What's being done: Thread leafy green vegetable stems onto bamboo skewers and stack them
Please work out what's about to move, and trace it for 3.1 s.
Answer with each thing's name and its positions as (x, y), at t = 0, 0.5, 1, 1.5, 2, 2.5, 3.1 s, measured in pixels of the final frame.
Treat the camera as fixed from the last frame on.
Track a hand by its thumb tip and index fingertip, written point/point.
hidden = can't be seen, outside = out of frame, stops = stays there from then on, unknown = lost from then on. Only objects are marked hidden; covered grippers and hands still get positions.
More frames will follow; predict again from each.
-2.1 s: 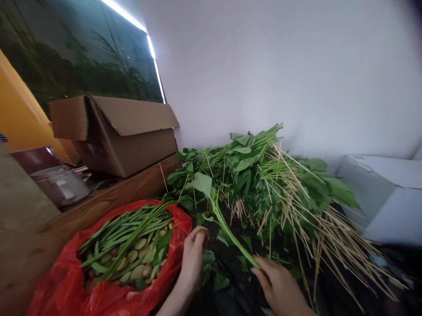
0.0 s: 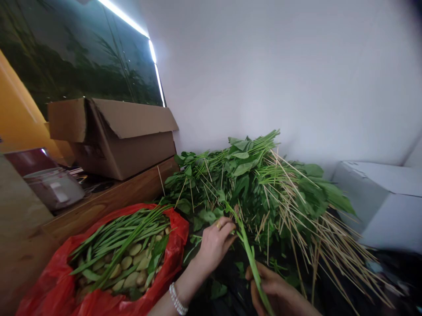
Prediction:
thick green vegetable stem: (249, 253) (250, 257) (256, 249) (252, 256) (261, 243) (257, 251) (257, 263)
left hand: (237, 235)/(238, 231) (235, 250)/(239, 253) (209, 219)/(212, 217) (231, 232)/(234, 228) (197, 207)/(202, 210) (225, 245)/(232, 234) (210, 220)/(217, 224)
right hand: (259, 280)/(249, 280) (252, 265)/(249, 271) (264, 261)/(257, 266) (258, 265)/(250, 267) (269, 257)/(261, 264) (265, 264)/(259, 273) (262, 266)/(255, 275)

